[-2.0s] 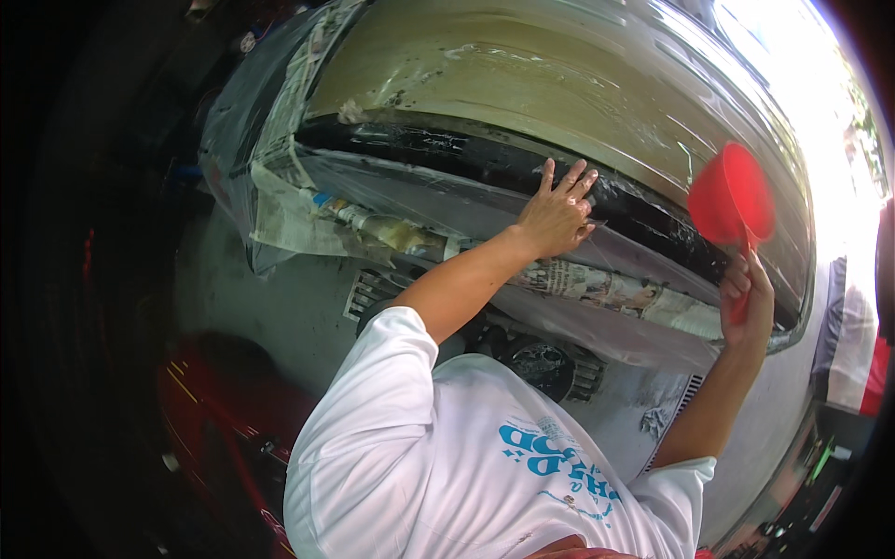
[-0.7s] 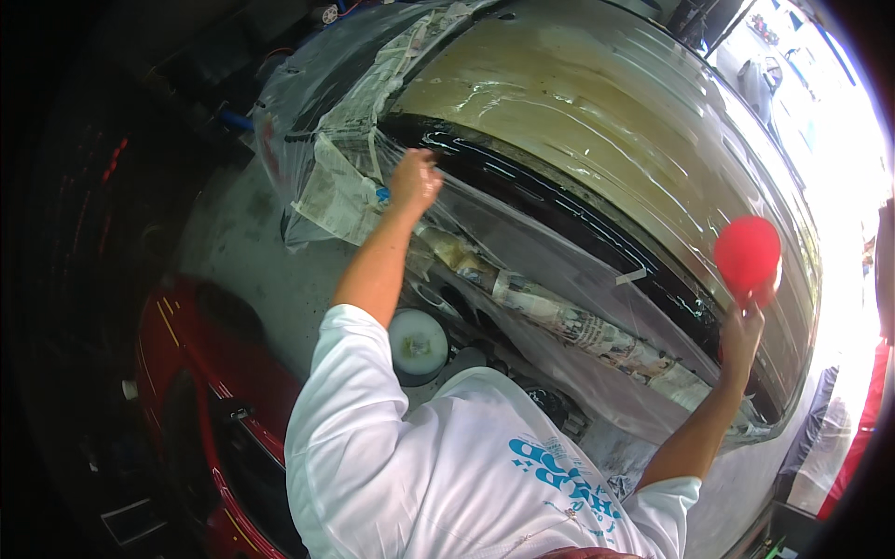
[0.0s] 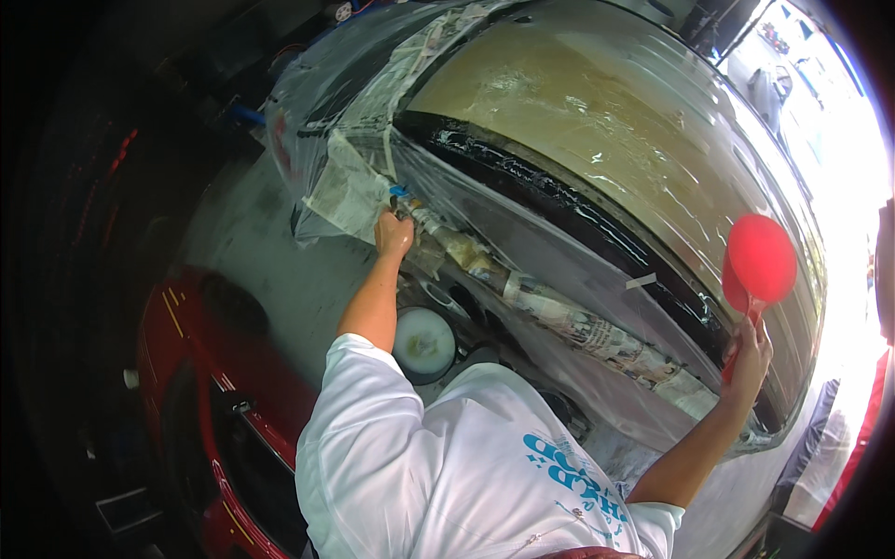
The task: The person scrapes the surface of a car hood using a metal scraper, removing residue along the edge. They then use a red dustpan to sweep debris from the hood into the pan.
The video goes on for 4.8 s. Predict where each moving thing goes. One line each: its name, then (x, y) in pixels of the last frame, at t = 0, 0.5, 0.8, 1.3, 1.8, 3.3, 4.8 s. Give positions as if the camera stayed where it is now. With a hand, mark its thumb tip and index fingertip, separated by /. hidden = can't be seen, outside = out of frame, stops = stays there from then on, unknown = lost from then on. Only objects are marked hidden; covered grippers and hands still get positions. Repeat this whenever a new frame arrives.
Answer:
red plastic water dipper: (758, 268) (681, 199) (735, 273) (759, 382) (751, 376) (758, 295) (532, 416)
metal scraper with wooden handle: (396, 207) hidden hidden hidden (555, 198) (454, 136) (617, 155)
left hand: (407, 218)/(399, 209) (589, 211)/(576, 195) (497, 147)/(484, 147) (577, 197)/(560, 189) (555, 208)/(550, 195) (469, 125)/(467, 118) (633, 133)/(631, 151)
right hand: (745, 318)/(739, 316) (673, 253)/(667, 255) (729, 333)/(722, 332) (736, 422)/(732, 423) (719, 420)/(720, 413) (747, 353)/(741, 329) (517, 415)/(519, 417)

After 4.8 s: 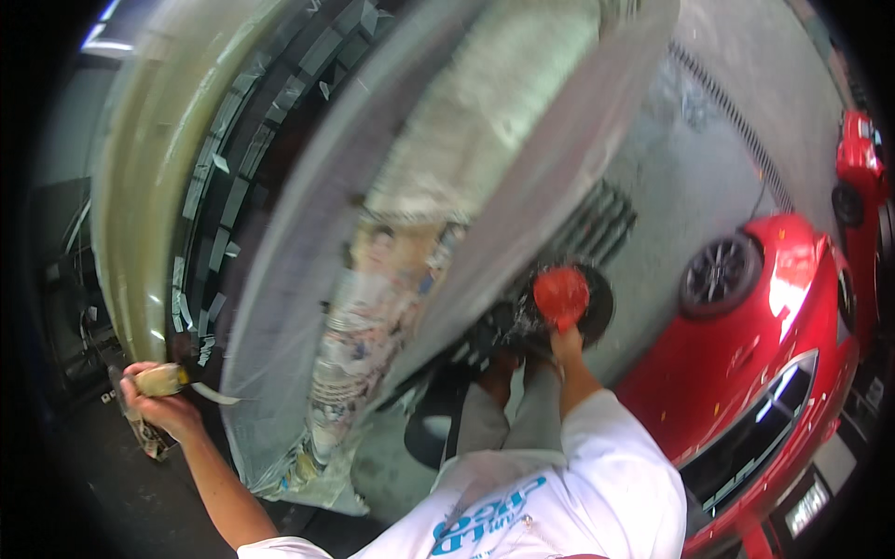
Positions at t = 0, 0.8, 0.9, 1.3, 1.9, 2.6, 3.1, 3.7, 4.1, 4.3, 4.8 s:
red plastic water dipper: (561, 298) (153, 427) (90, 372) hidden hidden hidden hidden hidden hidden hidden hidden
metal scraper with wooden handle: (148, 380) (189, 323) (193, 324) (192, 322) (188, 328) (185, 335) (220, 197) (164, 236) (169, 385) (197, 137) hidden
left hand: (123, 382)/(137, 367) (163, 323)/(193, 326) (166, 322)/(196, 325) (168, 321)/(195, 321) (161, 327)/(190, 327) (159, 333)/(190, 331) (184, 169)/(222, 180) (144, 251)/(151, 226) (149, 379)/(151, 366) (203, 172)/(213, 145) (188, 270)/(185, 238)
right hand: (554, 324)/(560, 316) outside/(324, 526) (136, 452)/(178, 439) unknown

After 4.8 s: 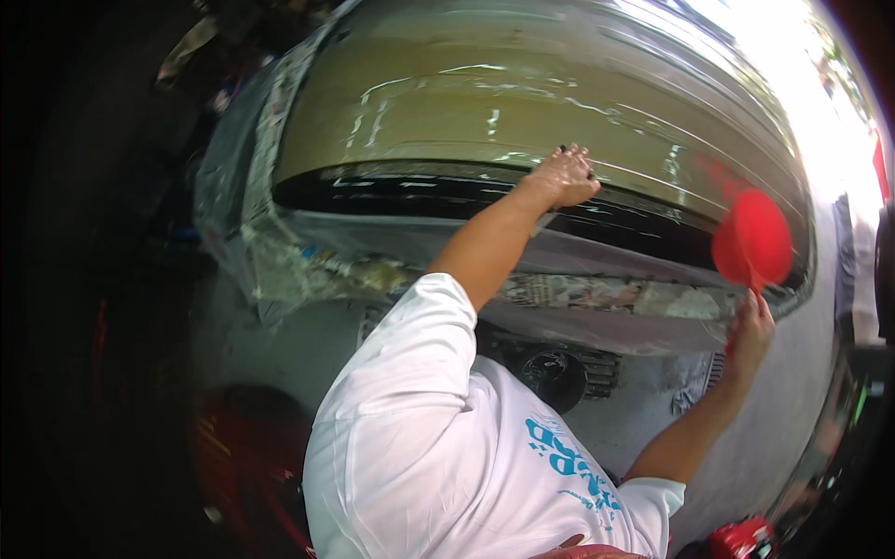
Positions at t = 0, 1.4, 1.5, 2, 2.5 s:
red plastic water dipper: (752, 245) (627, 171) (660, 190) (687, 196) (427, 129)
metal scraper with wooden handle: hidden (343, 189) (350, 185) (389, 170) (354, 200)
left hand: (590, 182)/(581, 155) (359, 189)/(346, 174) (367, 186)/(349, 172) (395, 178)/(381, 173) (359, 172)/(348, 170)
right hand: (751, 290)/(744, 296) (657, 233)/(649, 238) (682, 246)/(677, 251) (699, 253)/(697, 254) (472, 178)/(482, 162)

